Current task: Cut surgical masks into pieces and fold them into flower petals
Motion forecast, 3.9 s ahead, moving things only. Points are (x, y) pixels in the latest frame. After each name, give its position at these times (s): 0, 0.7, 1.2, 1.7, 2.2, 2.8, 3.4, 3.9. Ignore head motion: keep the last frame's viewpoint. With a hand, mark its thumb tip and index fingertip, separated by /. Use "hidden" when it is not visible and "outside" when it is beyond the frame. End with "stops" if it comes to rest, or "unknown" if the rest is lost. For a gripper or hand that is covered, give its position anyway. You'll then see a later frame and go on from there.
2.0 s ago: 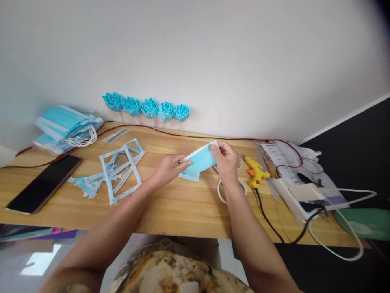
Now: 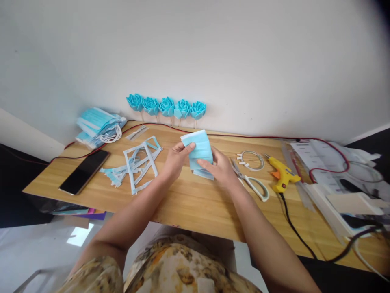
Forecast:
light blue mask fabric piece: (199, 150) (191, 151) (198, 157) (204, 167) (214, 161) (215, 162) (207, 162) (217, 158)
left hand: (195, 145)/(197, 145) (188, 140)/(187, 147) (195, 146)/(193, 153) (206, 156)/(202, 162) (209, 160)/(202, 168) (210, 161)/(202, 169) (206, 155)/(205, 160) (208, 158)/(204, 162)
right hand: (200, 159)/(200, 149) (193, 164)/(196, 170) (205, 152)/(206, 161) (210, 152)/(207, 151) (228, 143)/(225, 149) (228, 143)/(224, 150) (208, 154)/(207, 152) (231, 143)/(229, 148)

